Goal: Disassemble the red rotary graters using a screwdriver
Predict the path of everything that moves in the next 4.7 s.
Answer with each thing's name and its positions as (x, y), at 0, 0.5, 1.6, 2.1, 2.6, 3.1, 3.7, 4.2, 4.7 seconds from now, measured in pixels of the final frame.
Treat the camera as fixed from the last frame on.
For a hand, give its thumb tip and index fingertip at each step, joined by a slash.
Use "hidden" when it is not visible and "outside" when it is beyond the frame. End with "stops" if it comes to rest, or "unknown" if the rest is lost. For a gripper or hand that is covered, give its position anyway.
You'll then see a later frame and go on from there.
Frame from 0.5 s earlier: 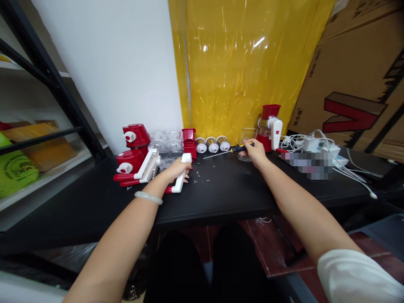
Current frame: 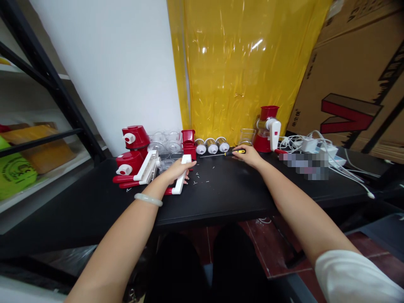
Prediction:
white crank handle with red grip: (180, 181) (182, 177) (187, 155) (178, 152) (179, 175) (188, 177) (185, 183) stops
white crank cover plate: hidden hidden hidden (197, 153) (206, 157) (203, 161) (178, 161) (153, 166) (154, 169)
left hand: (198, 162)/(191, 165) (190, 149)/(191, 162) (194, 155)/(191, 149) (181, 145)/(180, 142) (191, 154)/(185, 159) (196, 166)/(192, 158) (175, 170)/(176, 166) (152, 179)/(149, 173) (150, 188)/(150, 184)
right hand: (232, 153)/(234, 151) (231, 163)/(230, 159) (191, 153)/(193, 156) (206, 141)/(209, 148) (214, 145)/(217, 149) (210, 149)/(213, 152) (186, 151)/(186, 155) (169, 172)/(163, 166) (171, 173)/(166, 172)

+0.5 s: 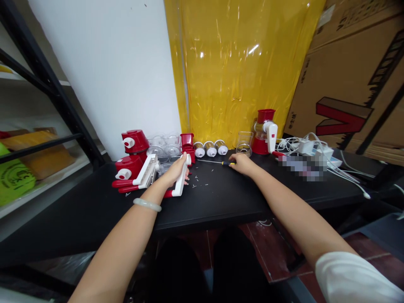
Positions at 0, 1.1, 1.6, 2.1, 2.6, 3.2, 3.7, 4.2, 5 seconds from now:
white crank handle with red grip: (181, 181) (185, 159) (176, 156) (178, 179) (187, 181) (183, 187) stops
white crank cover plate: hidden hidden (196, 156) (205, 160) (201, 164) (177, 165) (152, 170) (153, 173) (153, 168)
left hand: (188, 153)/(189, 165) (193, 159)/(189, 153) (180, 149)/(179, 146) (189, 157)/(183, 163) (195, 169)/(191, 162) (174, 174)/(174, 170) (150, 184)/(147, 178) (149, 192)/(149, 188) (155, 182)/(150, 177)
right hand: (230, 165)/(228, 162) (190, 156)/(192, 160) (204, 145)/(207, 152) (212, 148)/(215, 152) (208, 153)/(211, 155) (184, 155)/(184, 159) (167, 175)/(162, 170) (170, 177)/(165, 175) (171, 177)/(164, 175)

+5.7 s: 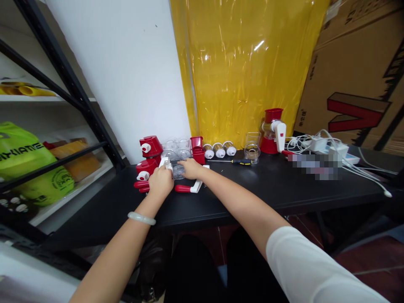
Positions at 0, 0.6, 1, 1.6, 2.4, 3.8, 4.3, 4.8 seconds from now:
white crank handle with red grip: (197, 185) (197, 185) (197, 185) (197, 185) (197, 185) (197, 185) (202, 172) (202, 171)
left hand: (172, 178)/(170, 176) (174, 177)/(171, 178) (176, 177)/(173, 178) (176, 176)/(173, 178) (176, 176)/(174, 178) (192, 172)/(184, 169) (202, 171)/(198, 172) (203, 171)/(202, 172)
right hand: (182, 176)/(178, 163) (183, 176)/(179, 167) (183, 175)/(180, 171) (184, 175)/(180, 171) (185, 175)/(180, 171) (211, 170)/(207, 161) (208, 167)/(204, 163) (205, 167)/(203, 166)

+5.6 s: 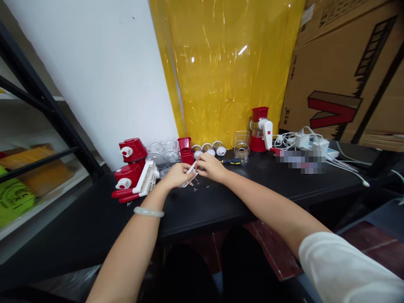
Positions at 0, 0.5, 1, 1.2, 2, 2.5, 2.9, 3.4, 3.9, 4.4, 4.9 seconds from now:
white crank handle with red grip: (190, 177) (188, 178) (189, 178) (189, 179) (189, 180) (189, 180) (193, 175) (199, 172) (198, 171) (198, 172) (191, 164)
left hand: (197, 176)/(197, 174) (197, 175)/(197, 175) (197, 175)/(196, 178) (197, 175)/(196, 178) (197, 176)/(197, 179) (195, 176)/(195, 179) (196, 175)/(197, 175) (197, 177)/(199, 171) (199, 177)/(199, 172) (199, 177)/(197, 173) (192, 168)/(188, 164)
right hand: (197, 170)/(196, 170) (196, 171)/(196, 171) (197, 173)/(196, 173) (198, 173)/(196, 172) (198, 174)/(196, 173) (198, 174)/(194, 173) (202, 167)/(200, 159) (205, 172)/(199, 165) (202, 172)/(197, 166) (203, 173)/(200, 167) (203, 162)/(201, 156)

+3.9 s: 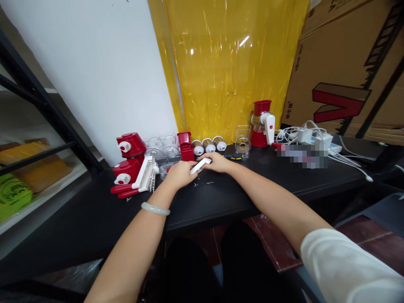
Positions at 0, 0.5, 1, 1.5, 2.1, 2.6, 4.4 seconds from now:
white crank handle with red grip: (198, 167) (198, 167) (190, 159) (172, 178) (179, 176) stops
left hand: (198, 172)/(199, 167) (199, 172)/(197, 168) (191, 163)/(188, 159) (175, 176)/(169, 172) (178, 179)/(173, 171) (182, 175)/(172, 175) (152, 181)/(145, 182)
right hand: (202, 168)/(197, 161) (203, 168)/(200, 162) (203, 157)/(201, 151) (180, 187)/(179, 175) (194, 177)/(191, 178) (194, 182)/(192, 182) unknown

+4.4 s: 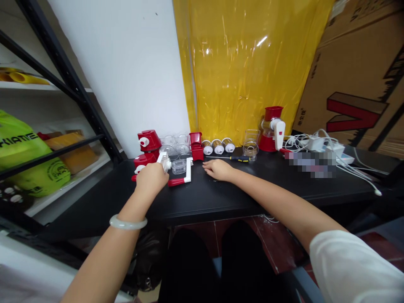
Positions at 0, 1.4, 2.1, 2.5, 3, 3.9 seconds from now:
left hand: (167, 173)/(161, 174) (191, 182)/(189, 183) (181, 171)/(188, 159) (182, 174)/(188, 164) (183, 172)/(188, 163) (180, 174)/(188, 163)

